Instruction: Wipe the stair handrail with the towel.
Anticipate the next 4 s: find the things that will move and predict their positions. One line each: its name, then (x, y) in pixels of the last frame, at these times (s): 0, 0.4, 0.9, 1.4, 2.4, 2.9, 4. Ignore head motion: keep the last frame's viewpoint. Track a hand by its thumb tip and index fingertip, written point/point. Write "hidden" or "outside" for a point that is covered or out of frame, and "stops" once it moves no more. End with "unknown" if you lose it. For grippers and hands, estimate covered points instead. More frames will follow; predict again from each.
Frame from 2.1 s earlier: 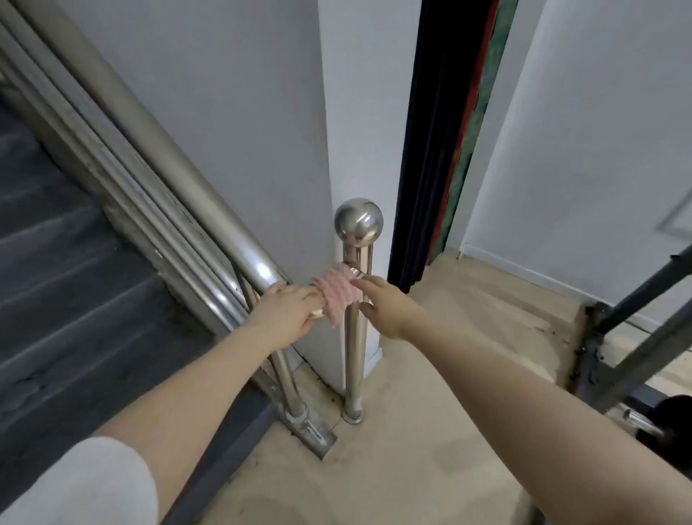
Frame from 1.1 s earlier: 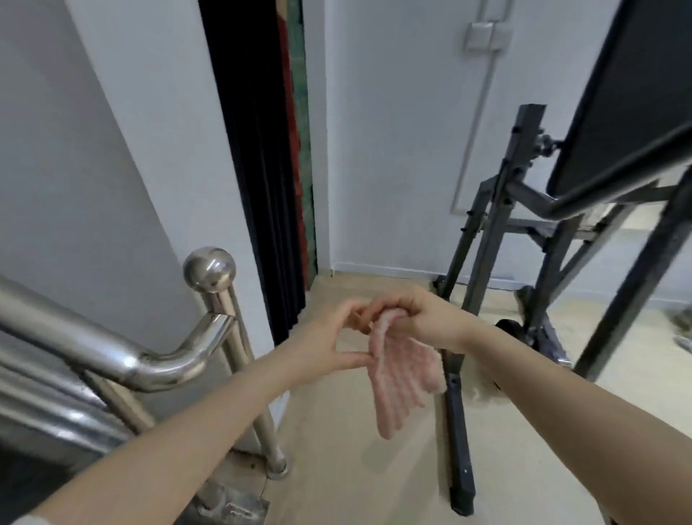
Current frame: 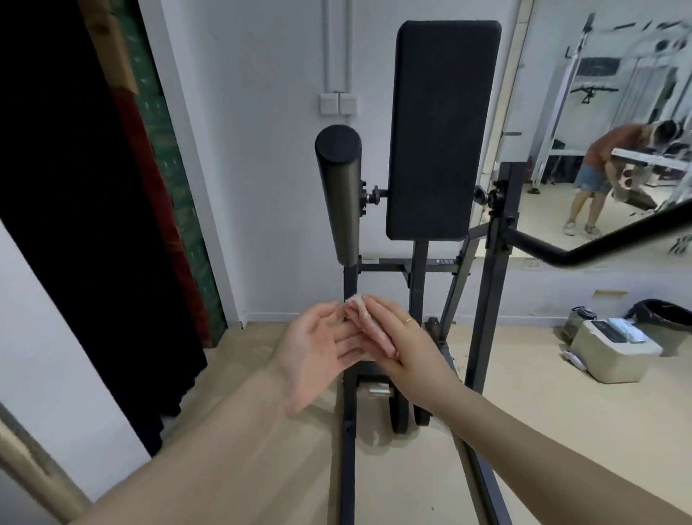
pink striped towel: (369, 324) (397, 236) (359, 197) (347, 200) (353, 235) (363, 243) (362, 235)
left hand: (338, 305)/(372, 306) (356, 242)/(323, 202) (349, 180)/(322, 161) (340, 200)/(331, 172) (354, 241)/(339, 230) (361, 252)/(342, 243) (354, 265)/(337, 262)
right hand: (358, 341)/(349, 299) (405, 206)/(386, 222) (348, 200)/(347, 172) (344, 217)/(343, 182) (361, 235)/(338, 228) (356, 245)/(337, 245) (351, 242)/(339, 245)

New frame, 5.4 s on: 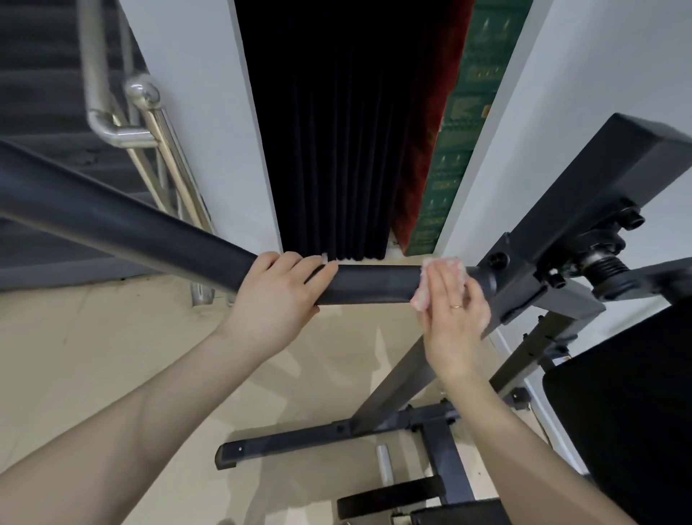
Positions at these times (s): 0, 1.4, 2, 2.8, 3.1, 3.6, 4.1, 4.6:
pink striped towel: (438, 281) (119, 219) outside outside (12, 183) (268, 276) (341, 283) (226, 264)
left hand: (306, 313)/(323, 268) outside outside outside (51, 281)/(111, 218) (205, 278)/(226, 250) (266, 293)/(254, 267) (219, 304)/(227, 262)
right hand: (424, 296)/(425, 267) (134, 235)/(90, 177) outside outside (4, 210)/outside (263, 292)/(266, 245) (337, 299)/(339, 263) (225, 278)/(223, 228)

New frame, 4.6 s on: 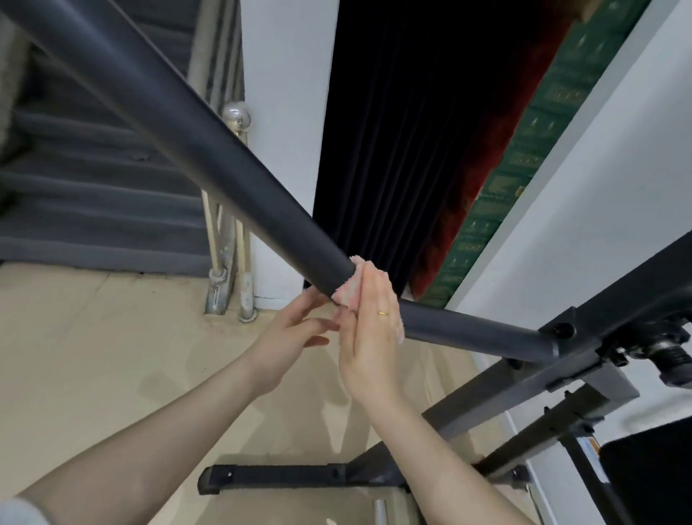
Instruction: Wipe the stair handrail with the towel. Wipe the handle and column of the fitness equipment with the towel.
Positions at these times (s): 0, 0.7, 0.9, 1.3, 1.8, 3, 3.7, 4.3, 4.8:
pink striped towel: (353, 287) outside (42, 174) (204, 221) (336, 226) (523, 336) (431, 328) (388, 313) (336, 255)
left hand: (334, 321)/(344, 285) (9, 224)/(34, 199) outside (121, 186)/(130, 175) (331, 200)/(340, 197) (535, 329)/(547, 335) (482, 330)/(498, 346) (449, 312)/(450, 321) (378, 267)/(349, 256)
right hand: (348, 299)/(357, 256) outside (55, 184)/(34, 155) (212, 210)/(207, 206) (349, 220)/(343, 216) (519, 318)/(539, 344) (416, 325)/(434, 322) (388, 317)/(381, 301) unknown

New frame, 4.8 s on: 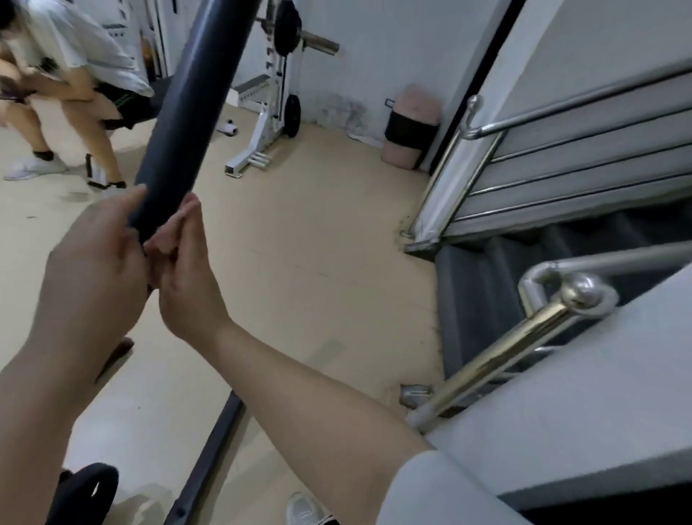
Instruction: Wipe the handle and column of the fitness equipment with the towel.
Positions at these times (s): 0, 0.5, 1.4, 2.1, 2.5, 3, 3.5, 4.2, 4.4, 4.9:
pink striped towel: (165, 198) (215, 102) (248, 7) outside outside (169, 134) (59, 352) (91, 321) (37, 396) outside
left hand: (130, 234)/(147, 195) (177, 95)/(194, 48) (213, 68)/(219, 13) (223, 49)/outside (224, 66)/(200, 7) (152, 244)/(131, 192) outside outside outside outside

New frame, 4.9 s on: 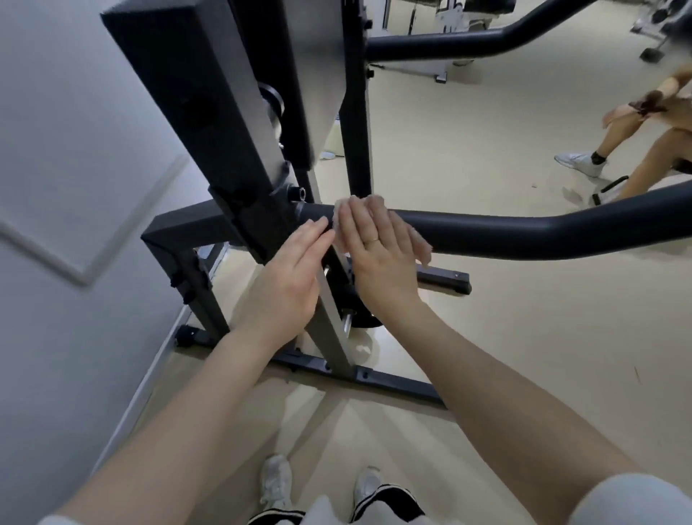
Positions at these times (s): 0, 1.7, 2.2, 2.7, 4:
pink striped towel: (373, 225) (216, 118) (201, 121) (187, 125) (261, 162)
left hand: (307, 267)/(325, 228) (138, 131)/(140, 84) (75, 104)/(147, 92) (82, 123)/(155, 121) (181, 172)/(218, 158)
right hand: (360, 249)/(354, 209) (236, 148)/(193, 91) unknown

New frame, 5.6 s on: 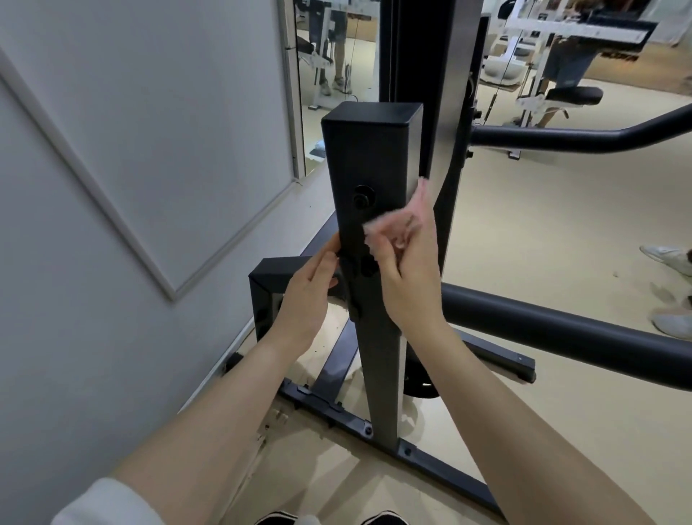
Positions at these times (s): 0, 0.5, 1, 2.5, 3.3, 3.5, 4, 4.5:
pink striped towel: (400, 220) (384, 239) (369, 256) (394, 280) (354, 373) (338, 388) (337, 360) (396, 270)
left hand: (333, 245)/(351, 228) (328, 241)/(352, 230) (317, 255)/(350, 243) (331, 273)/(356, 257) (328, 296)/(342, 278) (344, 356)/(358, 345) (325, 333)/(338, 328) (341, 276)/(361, 262)

